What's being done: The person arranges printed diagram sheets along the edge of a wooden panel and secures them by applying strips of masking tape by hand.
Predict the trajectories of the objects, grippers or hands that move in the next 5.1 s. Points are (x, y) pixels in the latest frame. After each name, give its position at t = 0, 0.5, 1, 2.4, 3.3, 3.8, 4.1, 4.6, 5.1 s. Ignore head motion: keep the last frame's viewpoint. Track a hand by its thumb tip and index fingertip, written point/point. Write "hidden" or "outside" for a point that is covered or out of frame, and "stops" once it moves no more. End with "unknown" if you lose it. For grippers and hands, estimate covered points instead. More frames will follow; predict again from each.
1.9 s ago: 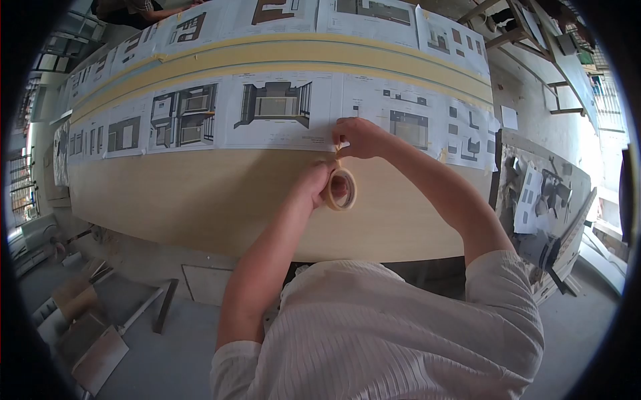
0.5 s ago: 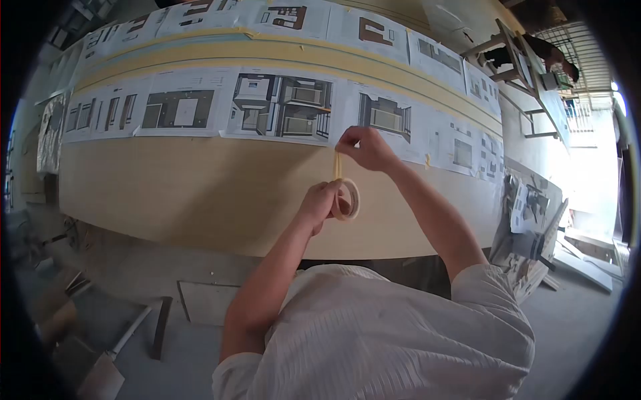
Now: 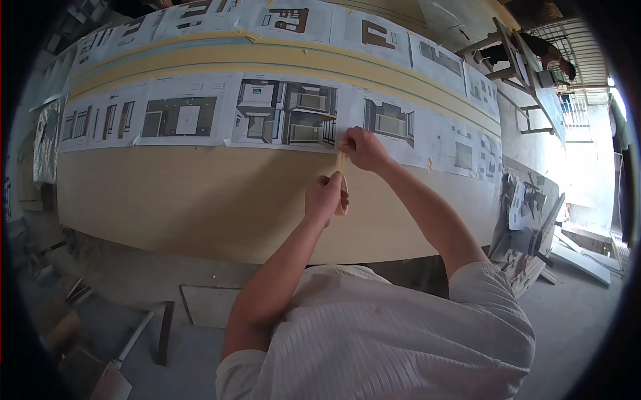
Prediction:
roll of masking tape: (343, 195) (342, 189) (365, 182) (215, 185) (234, 181) (235, 181) (241, 184) (123, 201) (104, 183)
left hand: (340, 174)/(341, 184) (344, 164)/(350, 171) (369, 166)/(368, 171) (206, 159)/(211, 164) (228, 157)/(231, 165) (227, 158)/(227, 165) (235, 161)/(240, 159) (120, 188)/(128, 187) (100, 187)/(109, 188)
right hand: (340, 147)/(348, 143) (342, 151)/(345, 144) (339, 156)/(343, 144) (223, 136)/(230, 134) (225, 145)/(227, 134) (225, 146)/(227, 136) (225, 147)/(227, 138) (172, 162)/(174, 152) (109, 154)/(115, 151)

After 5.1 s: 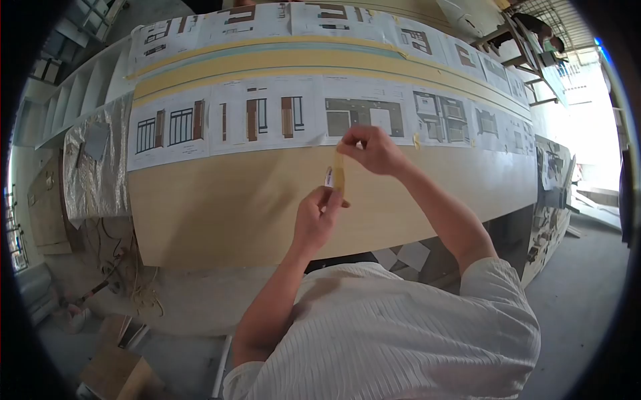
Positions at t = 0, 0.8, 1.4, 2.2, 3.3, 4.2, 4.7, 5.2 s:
roll of masking tape: (335, 186) (327, 180) (333, 179) (366, 193) (179, 205) (194, 195) (193, 196) (180, 189)
left hand: (338, 190)/(338, 192) (322, 166)/(328, 178) (327, 158)/(333, 161) (373, 179)/(372, 178) (179, 194)/(189, 192) (187, 178)/(192, 175) (188, 173)/(196, 175) (181, 162)/(180, 168)
right hand: (340, 151)/(345, 148) (321, 137)/(329, 133) (324, 147)/(323, 137) (321, 149)/(322, 136) (189, 165)/(197, 162) (203, 149)/(211, 137) (215, 156)/(213, 145) (214, 152)/(215, 141)

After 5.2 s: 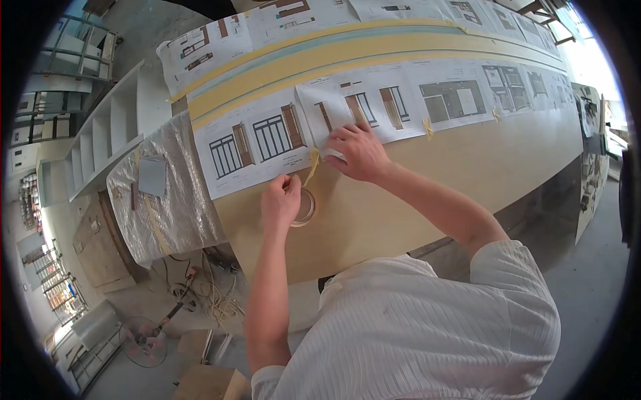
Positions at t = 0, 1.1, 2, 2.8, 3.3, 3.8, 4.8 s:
roll of masking tape: (301, 207) (305, 200) (318, 196) (326, 198) (342, 210) (286, 218) (189, 223)
left hand: (293, 178)/(290, 183) (315, 173)/(301, 161) (319, 179)/(311, 163) (316, 168)/(319, 175) (347, 193)/(348, 196) (291, 203)/(291, 200) (195, 215)/(195, 212)
right hand: (332, 159)/(330, 147) (336, 170)/(324, 152) (318, 156)/(318, 156) (315, 164)/(316, 147) (313, 159)/(319, 151) (291, 186)/(294, 181) (206, 193)/(210, 187)

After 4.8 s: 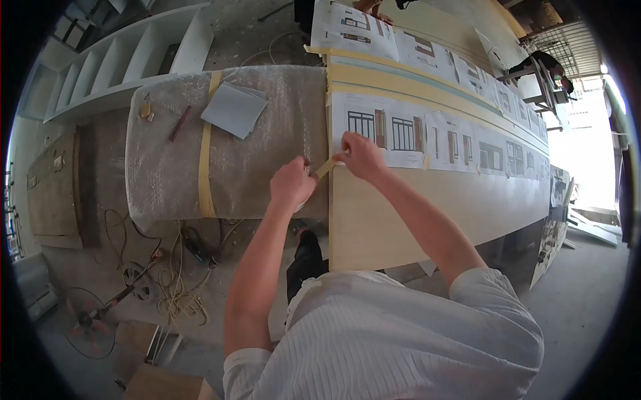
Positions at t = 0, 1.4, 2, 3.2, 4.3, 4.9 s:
roll of masking tape: (306, 178) (299, 208) (402, 201) (425, 208) (426, 200) (412, 235)
left hand: (318, 172)/(305, 170) (304, 181)/(306, 174) (412, 188)/(402, 184) (429, 187)/(424, 183) (424, 186)/(416, 177) (399, 230)/(399, 221)
right hand: (339, 154)/(347, 150) (333, 169)/(336, 165) (426, 189)/(426, 188) (470, 132)/(467, 130) (430, 131)/(435, 131) (587, 301)/(584, 302)

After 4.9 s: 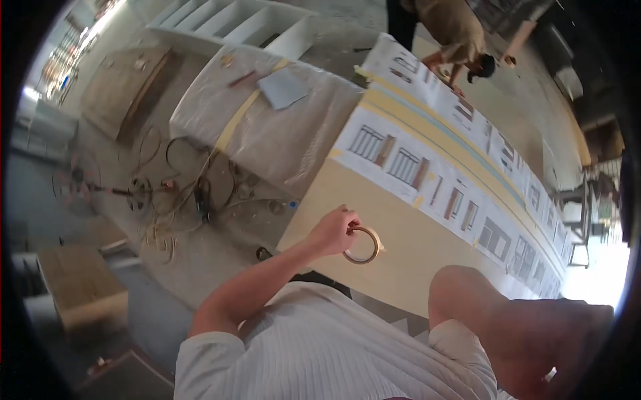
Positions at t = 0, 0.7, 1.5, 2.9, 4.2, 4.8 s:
roll of masking tape: (362, 245) (158, 216) (139, 66) outside (406, 31) (403, 42)
left hand: (351, 232)/(355, 224) (150, 210)/(151, 203) (135, 70)/(136, 66) outside (410, 32)/(407, 32) (408, 44)/(409, 50)

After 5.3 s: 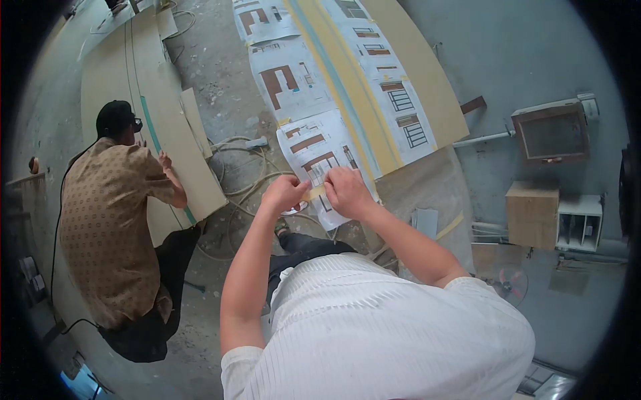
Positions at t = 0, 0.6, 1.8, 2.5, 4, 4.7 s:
roll of masking tape: (294, 203) (289, 200) (282, 207) (288, 198) (229, 316) (233, 384)
left hand: (311, 181)/(297, 196) (302, 182)/(301, 188) (294, 195)/(289, 200) (299, 191)/(299, 188) (228, 312)/(227, 311) (228, 383)/(228, 381)
right hand: (327, 186)/(329, 182) (326, 183)/(328, 181) (309, 193)/(315, 184) (297, 196)/(315, 182) (305, 196)/(315, 181) (249, 253)/(258, 237)

